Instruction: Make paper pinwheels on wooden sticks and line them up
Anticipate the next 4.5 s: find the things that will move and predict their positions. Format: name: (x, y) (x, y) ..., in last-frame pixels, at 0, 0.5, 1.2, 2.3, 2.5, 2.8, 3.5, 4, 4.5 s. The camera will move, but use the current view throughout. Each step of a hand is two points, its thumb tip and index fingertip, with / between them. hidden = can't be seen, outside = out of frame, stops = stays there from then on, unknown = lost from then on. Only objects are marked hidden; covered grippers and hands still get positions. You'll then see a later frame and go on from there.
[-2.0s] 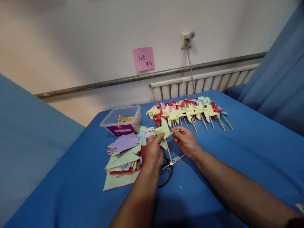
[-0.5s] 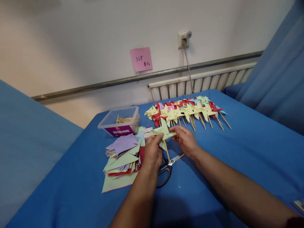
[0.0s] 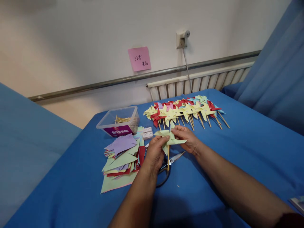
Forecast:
light green paper pinwheel on wooden stick: (170, 139) (172, 139) (173, 141) (169, 133) (169, 133) (169, 133) (167, 136) (157, 132) (162, 127)
left hand: (171, 136)/(168, 139) (173, 138)/(173, 137) (174, 139)/(173, 139) (166, 132)/(169, 132) (167, 133)/(170, 132) (167, 132)/(170, 133) (172, 136)/(170, 135) (160, 131)/(156, 134) unknown
right hand: (172, 130)/(174, 133) (178, 124)/(170, 128) (177, 122)/(176, 130) (171, 130)/(169, 128) (171, 129)/(169, 128) (171, 130)/(170, 129) (170, 133)/(167, 130) (165, 136)/(165, 141) (161, 142)/(163, 148)

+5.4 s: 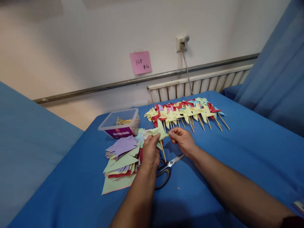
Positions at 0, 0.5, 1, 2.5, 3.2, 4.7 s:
light green paper pinwheel on wooden stick: (159, 134) (158, 133) (162, 127) (156, 132) (156, 131) (220, 111)
left hand: (161, 133)/(159, 135) (159, 133)/(157, 137) (162, 135)/(159, 132) (158, 131)/(153, 133) (157, 131)/(154, 133) (173, 137)/(171, 135)
right hand: (169, 133)/(170, 133) (161, 147)/(165, 149) (163, 141)/(167, 144) (160, 147)/(164, 148) (159, 148)/(165, 147) (226, 122)/(226, 125)

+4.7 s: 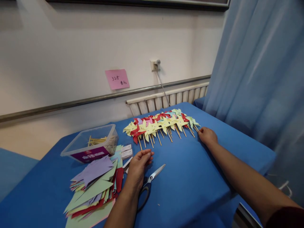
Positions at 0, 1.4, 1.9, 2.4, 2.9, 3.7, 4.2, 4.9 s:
purple paper square with diagonal cuts: (97, 169) (97, 169) (97, 169) (97, 169) (97, 169) (98, 172) (91, 162) (147, 148)
left hand: (152, 153)/(151, 151) (156, 155)/(155, 153) (158, 156)/(157, 154) (149, 154)/(149, 152) (148, 156)/(149, 154) (101, 183)/(101, 177) (86, 168)/(85, 169) (136, 153)/(133, 145)
right hand: (199, 131)/(200, 134) (201, 130)/(202, 131) (203, 127)/(203, 129) (150, 146)/(150, 146) (147, 154)/(149, 154) (146, 161)/(146, 163) (144, 159)/(145, 161) (150, 145)/(149, 142)

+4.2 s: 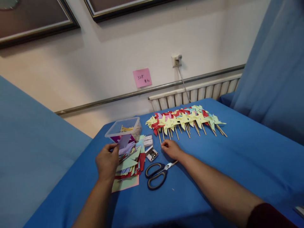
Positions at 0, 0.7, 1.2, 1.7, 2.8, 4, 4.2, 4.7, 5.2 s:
purple paper square with diagonal cuts: (123, 142) (164, 137) (164, 139) (160, 141) (155, 139) stops
left hand: (119, 145)/(119, 146) (155, 140)/(152, 134) (162, 141)/(162, 140) (158, 140)/(158, 139) (155, 139)/(156, 137) (161, 142)/(160, 138) (161, 142)/(160, 139) (161, 143)/(160, 141) (159, 143)/(158, 141)
right hand: (161, 147)/(162, 149) (167, 135)/(166, 133) (167, 136)/(167, 134) (163, 140)/(166, 143) (162, 144)/(162, 146) (165, 142)/(165, 144) (165, 142)/(165, 144) (164, 143)/(164, 145) (165, 141)/(167, 138)

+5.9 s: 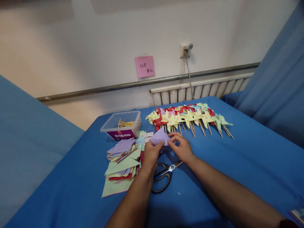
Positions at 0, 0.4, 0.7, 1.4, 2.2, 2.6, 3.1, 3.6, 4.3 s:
purple paper square with diagonal cuts: (161, 137) (162, 138) (170, 146) (170, 140) (168, 139) (165, 138) (161, 137) (163, 137) (164, 138)
left hand: (165, 141)/(163, 138) (165, 142)/(163, 138) (170, 149)/(170, 142) (169, 142)/(167, 141) (170, 142)/(169, 141) (166, 140)/(166, 138) (161, 138)/(161, 136) (166, 140)/(165, 139) (168, 141)/(167, 137)
right hand: (169, 142)/(171, 144) (170, 140)/(172, 134) (173, 140)/(173, 133) (170, 140)/(173, 136) (170, 140)/(172, 136) (173, 137)/(172, 133) (169, 147)/(164, 140) (168, 145)/(167, 143) (171, 142)/(172, 144)

